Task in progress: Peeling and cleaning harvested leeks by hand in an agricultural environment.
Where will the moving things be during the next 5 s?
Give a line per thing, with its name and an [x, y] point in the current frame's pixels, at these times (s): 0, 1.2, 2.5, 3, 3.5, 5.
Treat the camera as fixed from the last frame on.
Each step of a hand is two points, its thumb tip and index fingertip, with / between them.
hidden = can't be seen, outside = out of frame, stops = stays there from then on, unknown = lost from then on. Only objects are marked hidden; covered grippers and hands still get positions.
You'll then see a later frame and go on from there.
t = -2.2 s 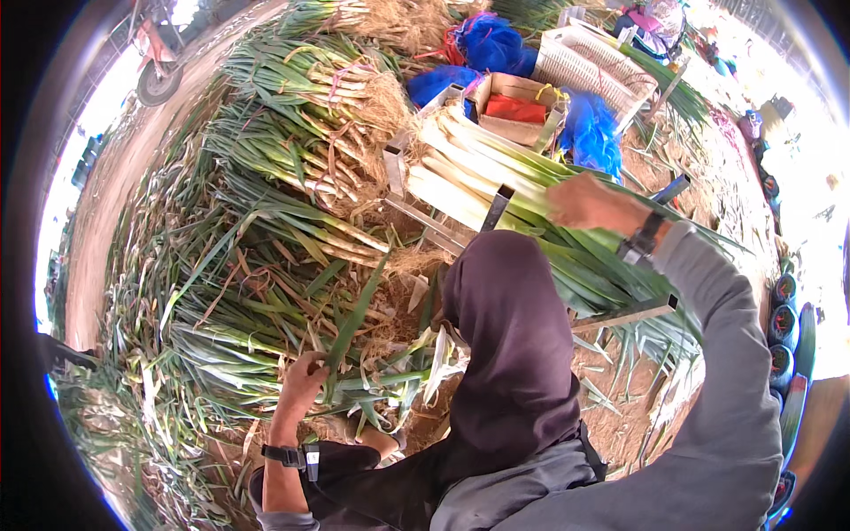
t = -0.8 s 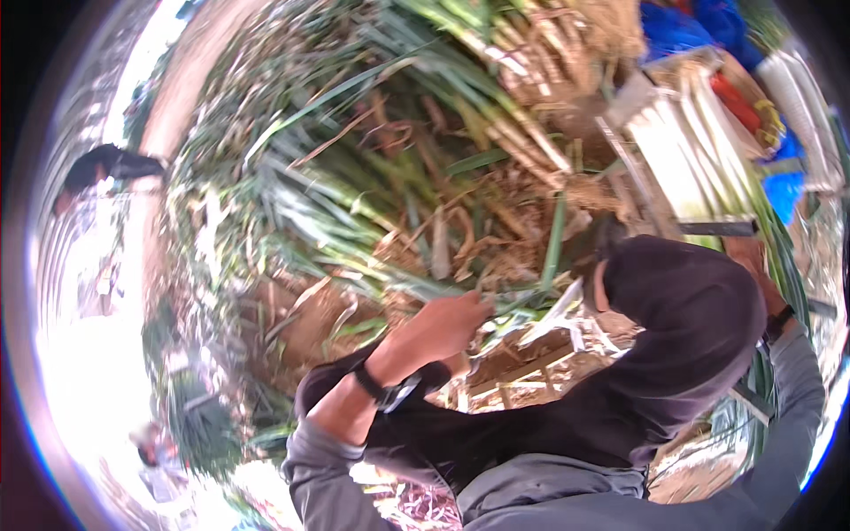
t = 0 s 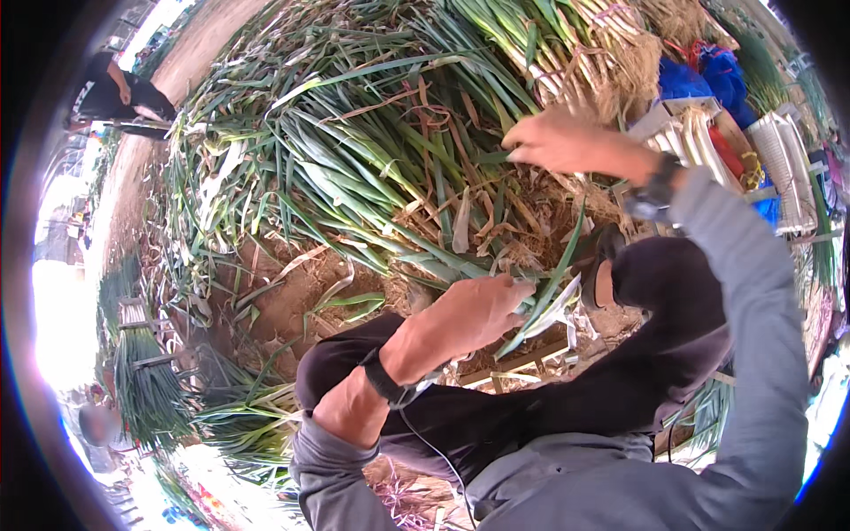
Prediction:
leek with long white stalk: hidden hidden [436, 180] [428, 189] [430, 185] [390, 158]
pink tie string: [432, 113] [439, 115] [349, 40] [410, 140] [407, 129] hidden
left hand: [518, 319]/[532, 289] [467, 292]/[488, 248] [415, 137]/[416, 148] [371, 142]/[385, 141] [336, 140]/[344, 136] [349, 131]/[377, 118]
right hand: [515, 153]/[517, 145] [444, 114]/[444, 122] [413, 68]/[395, 74] [453, 203]/[474, 185] [436, 234]/[440, 242] [383, 160]/[375, 157]

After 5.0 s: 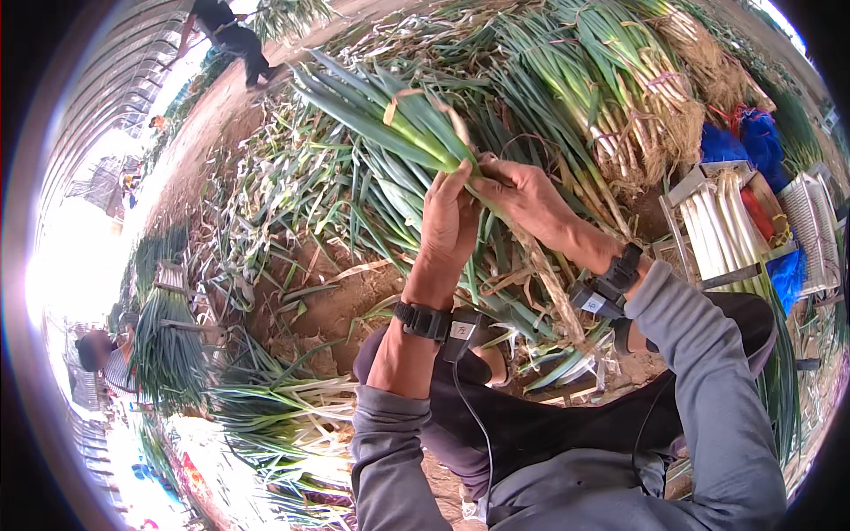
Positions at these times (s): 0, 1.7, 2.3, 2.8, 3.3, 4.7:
leek with long white stalk: [481, 186] [431, 204] [477, 208] [484, 213] [496, 227] [453, 214]
left hand: [453, 158]/[474, 153] [369, 144]/[379, 140] [437, 151]/[446, 151] [456, 164]/[474, 159] [468, 154]/[485, 152] [377, 154]/[429, 150]
right hand: [477, 186]/[468, 184] [654, 246]/[650, 247] [625, 269]/[617, 261] [479, 198]/[480, 181] [493, 214]/[494, 201] [485, 249]/[485, 262]

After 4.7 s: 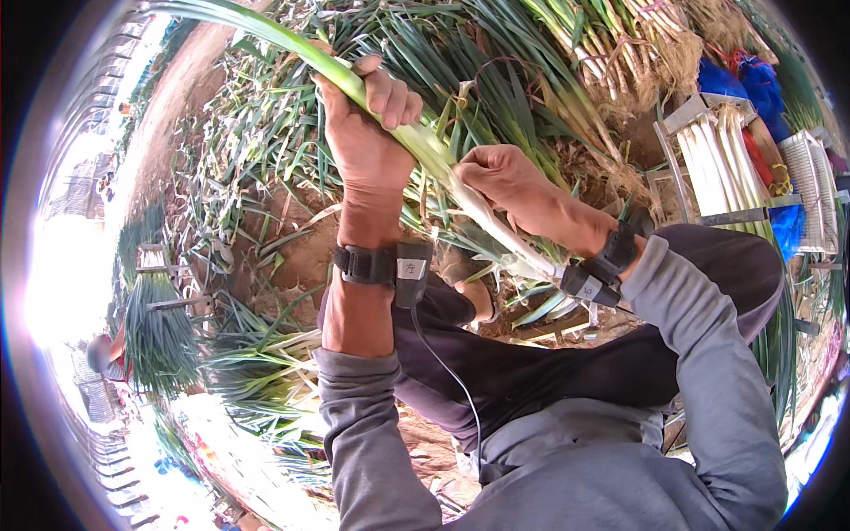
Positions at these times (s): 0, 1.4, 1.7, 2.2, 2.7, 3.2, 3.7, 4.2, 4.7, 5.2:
leek with long white stalk: [409, 135] [368, 107] [338, 108] [336, 146] [320, 151] [326, 142] [323, 147] [321, 140] [326, 143] [311, 140]
left hand: [313, 78]/[371, 63] [340, 74]/[350, 72] [300, 81]/[313, 73] [259, 109]/[285, 109] [254, 115]/[273, 115] [279, 118]/[298, 117] [259, 135]/[276, 129] [261, 140]/[279, 134] [267, 130]/[285, 124] [255, 124]/[269, 118]
right hand: [453, 173]/[455, 188] [455, 184]/[463, 171] [458, 194]/[463, 191] [525, 254]/[522, 234] [492, 220]/[486, 189] [438, 215]/[446, 208] [539, 274]/[545, 266] [444, 203]/[437, 175] [487, 247]/[487, 252] [526, 223]/[519, 179]

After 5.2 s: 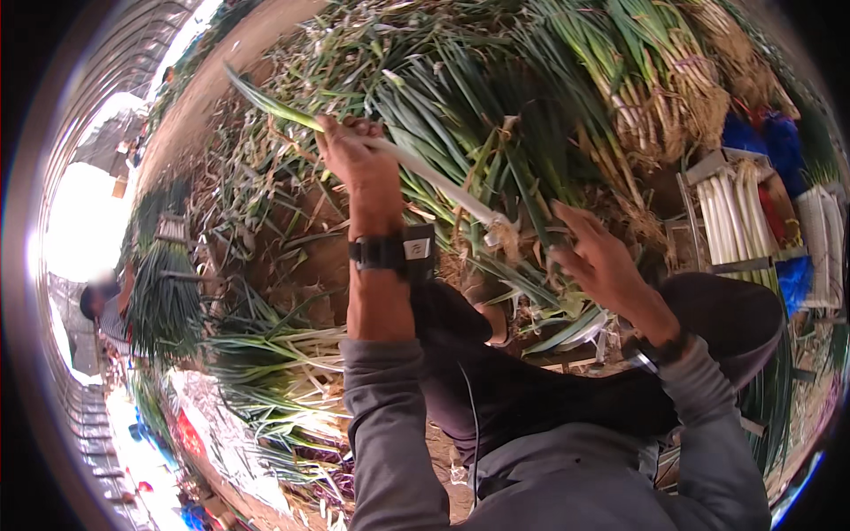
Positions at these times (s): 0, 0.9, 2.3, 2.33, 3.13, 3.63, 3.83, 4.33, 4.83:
leek with long white stalk: [376, 143] [494, 142] [455, 110] [455, 111] hidden [766, 281] [756, 269] hidden hidden
left hand: [326, 116]/[339, 114] [476, 105]/[490, 123] [453, 82]/[481, 83] [448, 83]/[469, 80] [575, 148]/[581, 152] [591, 178]/[588, 182] [596, 164]/[592, 163] [552, 119]/[558, 122] [487, 122]/[501, 120]
right hand: [562, 251]/[561, 210] [583, 164]/[587, 143] [577, 214]/[576, 207] [561, 220]/[557, 213] unknown

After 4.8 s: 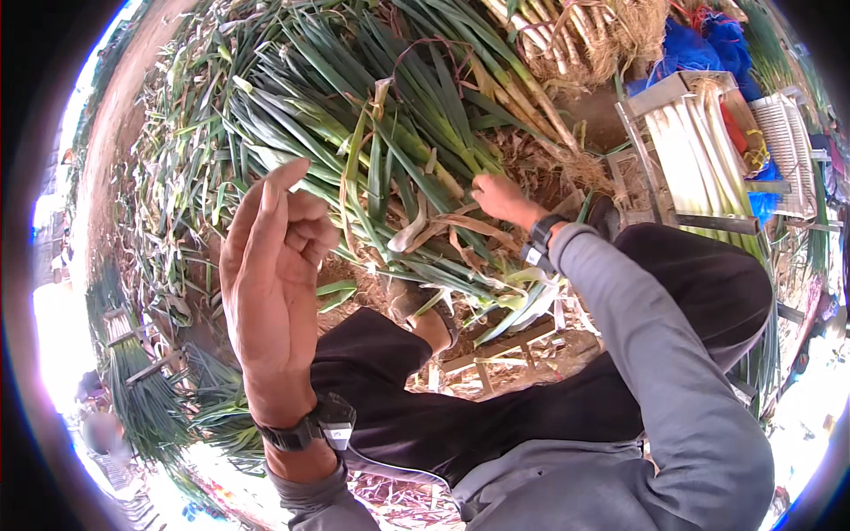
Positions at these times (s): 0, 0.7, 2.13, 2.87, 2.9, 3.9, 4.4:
thick leek with fanned leaves: [445, 179] [434, 182] [184, 256] [242, 176] [244, 173] [214, 226] [243, 229]
left hand: [267, 199]/[299, 164] [304, 182]/[334, 163] [113, 272]/[141, 201] [200, 164]/[242, 136] [198, 163]/[238, 132] [127, 253]/[166, 152] [142, 226]/[194, 135]
right hand: [469, 194]/[475, 188] [438, 195]/[444, 191] [429, 189]/[426, 173] [263, 181]/[256, 181] [266, 174]/[257, 176] [323, 250]/[309, 217] [300, 271]/[298, 251]

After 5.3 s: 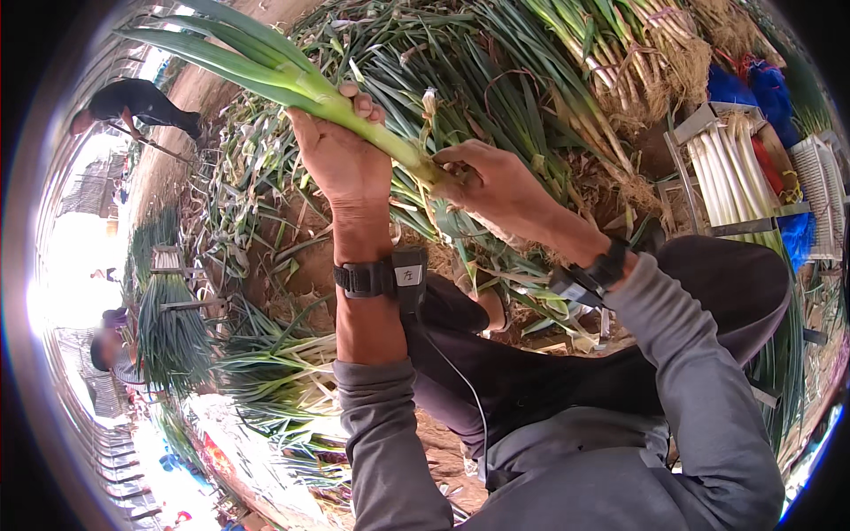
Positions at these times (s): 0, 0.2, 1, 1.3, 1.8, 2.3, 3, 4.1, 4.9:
thick leek with fanned leaves: [372, 133] [363, 134] [345, 156] [327, 162] [297, 166] [383, 126] [393, 124] [326, 143] [347, 137]
left hand: [283, 110]/[322, 78] [280, 106]/[315, 76] [283, 109]/[283, 98] [236, 148]/[263, 130] [240, 145]/[248, 139] [339, 89]/[344, 81] [359, 88]/[344, 82] [261, 115]/[275, 110] [297, 101]/[292, 99]
right hand: [445, 197]/[446, 165] [444, 196]/[450, 190] [530, 270]/[532, 256] [527, 261]/[538, 250] [597, 237]/[603, 236] [445, 139]/[438, 121] [453, 163]/[454, 156] [498, 202]/[496, 183] [452, 204]/[453, 189]

